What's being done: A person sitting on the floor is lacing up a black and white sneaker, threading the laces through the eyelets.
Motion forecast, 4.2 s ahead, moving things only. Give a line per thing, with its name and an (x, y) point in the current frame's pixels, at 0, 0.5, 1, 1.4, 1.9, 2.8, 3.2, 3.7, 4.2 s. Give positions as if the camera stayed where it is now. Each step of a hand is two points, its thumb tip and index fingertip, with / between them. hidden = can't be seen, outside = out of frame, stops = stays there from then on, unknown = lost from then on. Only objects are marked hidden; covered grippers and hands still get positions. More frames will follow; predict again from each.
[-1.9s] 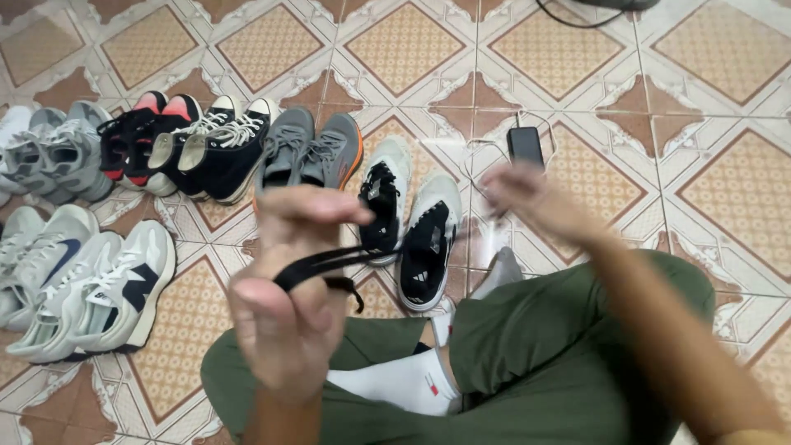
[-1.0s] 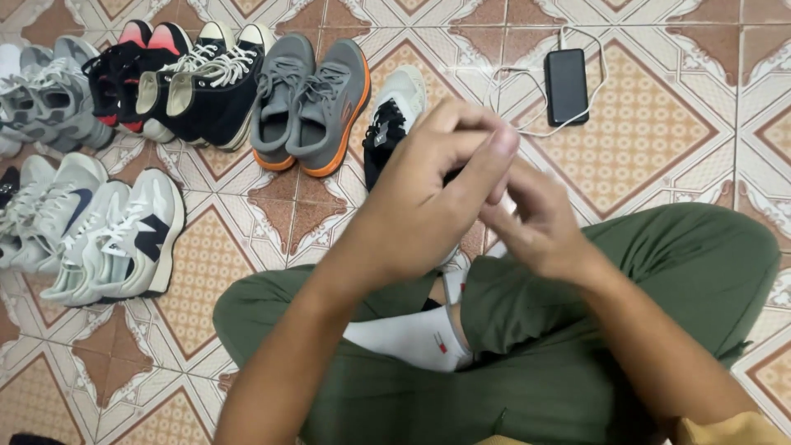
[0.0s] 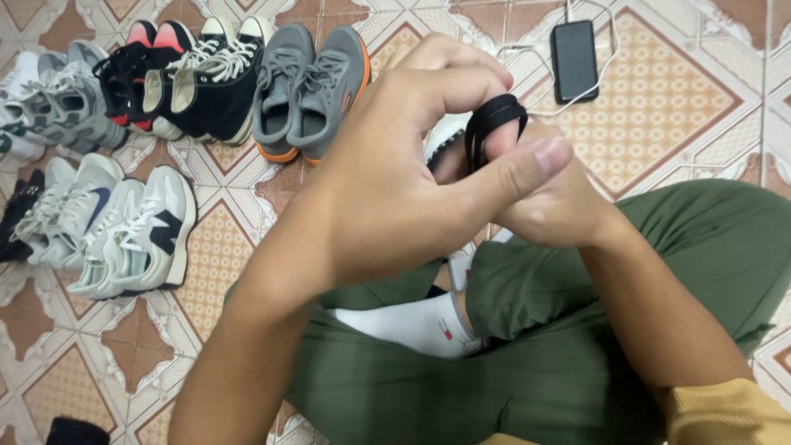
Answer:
black shoelace: (497, 116) (414, 179) (443, 219) (440, 241) (443, 251) hidden hidden hidden hidden
black and white Adidas sneaker: (442, 138) (442, 138) (442, 138) (442, 138) (442, 138) (436, 162) (445, 157) (452, 151) (452, 146)
left hand: (544, 156)/(491, 160) (370, 211)/(346, 213) (443, 264)/(409, 202) (458, 256)/(441, 212) (480, 270)/(462, 221) (406, 204)/(418, 243) (431, 190)/(436, 219) (453, 184)/(453, 192) (459, 202)/(453, 199)
right hand: (468, 202)/(461, 184) (472, 196)/(490, 192) (469, 230)/(462, 213) (462, 251)/(451, 232) (446, 270)/(445, 250) (445, 195)/(453, 173) (446, 184)/(463, 171) (451, 172)/(463, 165) (456, 177)/(463, 167)

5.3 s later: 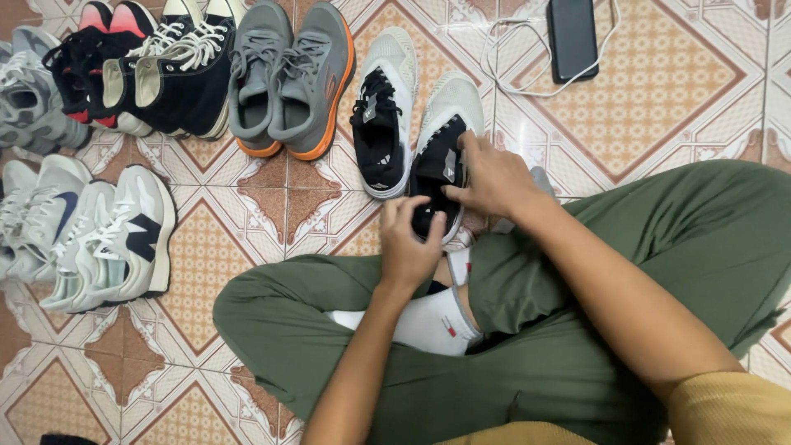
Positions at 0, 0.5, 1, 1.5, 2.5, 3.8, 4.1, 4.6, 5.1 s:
black and white Adidas sneaker: (442, 151) (446, 167) (646, 48) (775, 91) (708, 135) stops
black and white Adidas sneaker: (383, 114) (383, 114) (383, 114) (388, 124) (409, 179) (407, 181) (408, 179) (414, 178) (394, 180)
black shoelace: (376, 96) (376, 96) (376, 96) (376, 96) (376, 96) (405, 164) (407, 164) (416, 161) (397, 167)
left hand: (439, 215)/(429, 201) (374, 195)/(368, 190) (360, 196)/(360, 191) (391, 204)/(367, 179) (404, 205)/(379, 195) (399, 210)/(385, 193) (398, 199)/(396, 191) (372, 183)/(362, 184) (374, 185)/(355, 192)
right hand: (450, 190)/(464, 150) (462, 172)/(458, 155) (710, 67)/(699, 52) outside (466, 205)/(463, 184) (430, 185)/(445, 184) (431, 170)/(446, 184) (444, 147)/(449, 181) (434, 176)/(449, 183)

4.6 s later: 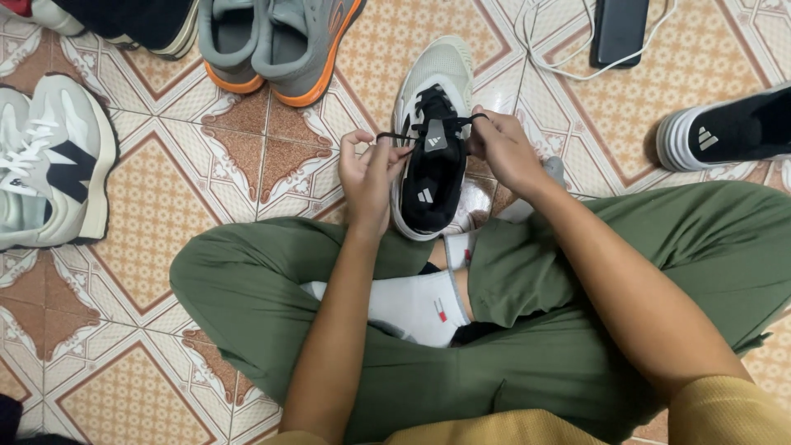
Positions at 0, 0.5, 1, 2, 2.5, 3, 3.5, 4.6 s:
black and white Adidas sneaker: (433, 138) (416, 138) (416, 138) (466, 132) (466, 129) (452, 157) (428, 124) (427, 122)
black shoelace: (435, 119) (418, 123) (416, 124) (460, 118) (468, 113) (467, 146) (428, 124) (300, 187)
left hand: (385, 138)/(371, 138) (391, 141)/(370, 147) (364, 128)/(348, 139) (378, 147)/(366, 161) (456, 180)/(434, 168) (407, 174)/(404, 161) (395, 160)/(388, 157) (417, 153)/(410, 132)
right hand: (470, 106)/(470, 146) (458, 138)/(475, 149) (466, 112)/(478, 130) (485, 109)/(502, 146) (515, 152)/(525, 167) (476, 197)/(493, 210) (495, 219)/(500, 217) (440, 145)/(438, 131)

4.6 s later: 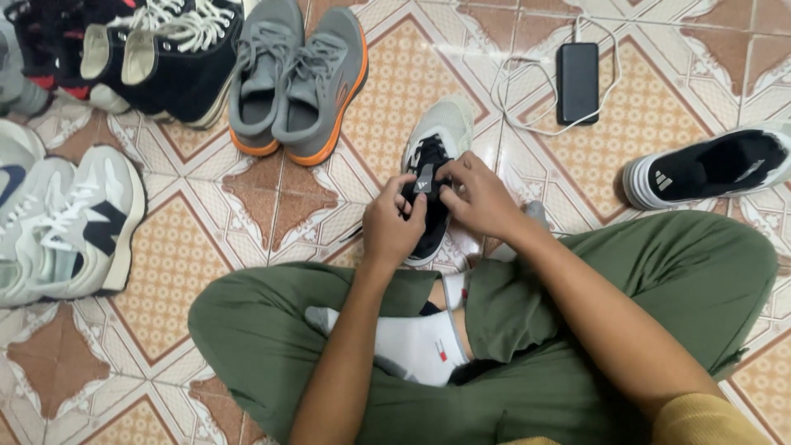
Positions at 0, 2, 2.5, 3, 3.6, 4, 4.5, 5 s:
black and white Adidas sneaker: (430, 173) hidden hidden (434, 155) (435, 157) stops
black shoelace: (429, 153) (429, 153) (429, 153) (429, 153) (434, 134) (443, 138) (476, 141) (492, 153)

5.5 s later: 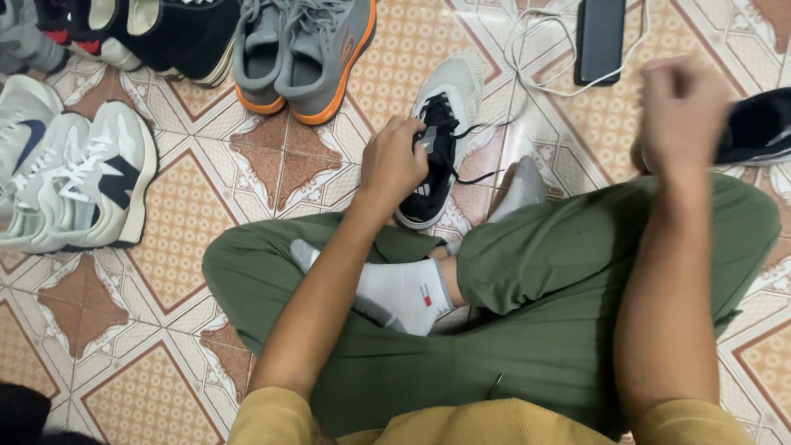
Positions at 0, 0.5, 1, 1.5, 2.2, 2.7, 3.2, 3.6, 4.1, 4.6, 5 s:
black and white Adidas sneaker: (438, 136) (438, 140) (437, 144) (437, 143) (448, 140) (448, 137) (447, 138) (443, 140) (438, 138) (424, 150) (423, 151)
black shoelace: (460, 129) (451, 122) (428, 117) (401, 134) (453, 110) (469, 125) (523, 115) (455, 121) (439, 107) (419, 120) (411, 116)
left hand: (414, 147)/(419, 128) (415, 148)/(422, 143) (413, 119)/(410, 114) (255, 86)/(255, 96) (425, 157)/(426, 148) (451, 146)/(455, 135) (448, 149)/(446, 143) (440, 134)/(437, 129) (438, 139)/(443, 132) (410, 119)/(409, 116) (442, 140)/(430, 138)
right hand: (646, 73)/(634, 77) (450, 166)/(470, 160) (457, 153)/(475, 163) (461, 158)/(474, 164) (466, 159)/(473, 147) (496, 143)/(494, 133) (700, 73)/(682, 60) (505, 128)/(504, 118) (451, 178)/(446, 158) (447, 184)/(443, 165) (449, 186)/(445, 168)

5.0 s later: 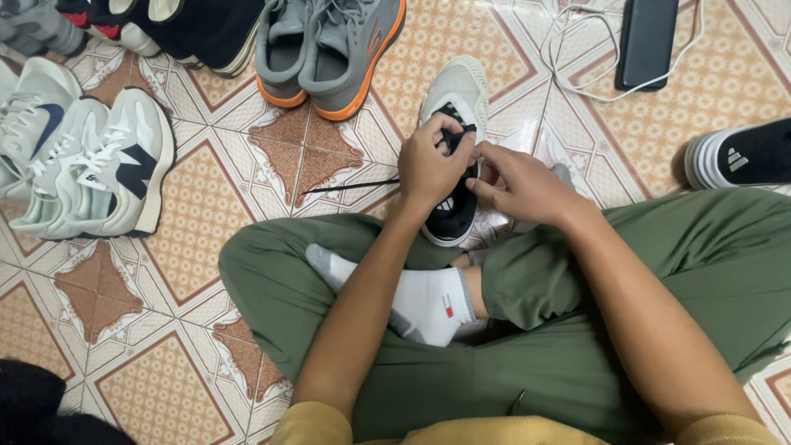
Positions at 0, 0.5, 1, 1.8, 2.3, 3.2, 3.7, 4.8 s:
black shoelace: (451, 121) (448, 124) (445, 126) (445, 122) (448, 123) (443, 121) (426, 116) (448, 129)
left hand: (473, 140)/(460, 137) (424, 97)/(424, 120) (439, 120)/(429, 143) (445, 119)/(431, 126) (455, 141)/(440, 121) (458, 132)/(460, 134) (409, 105)/(397, 105) (440, 138)/(441, 137)

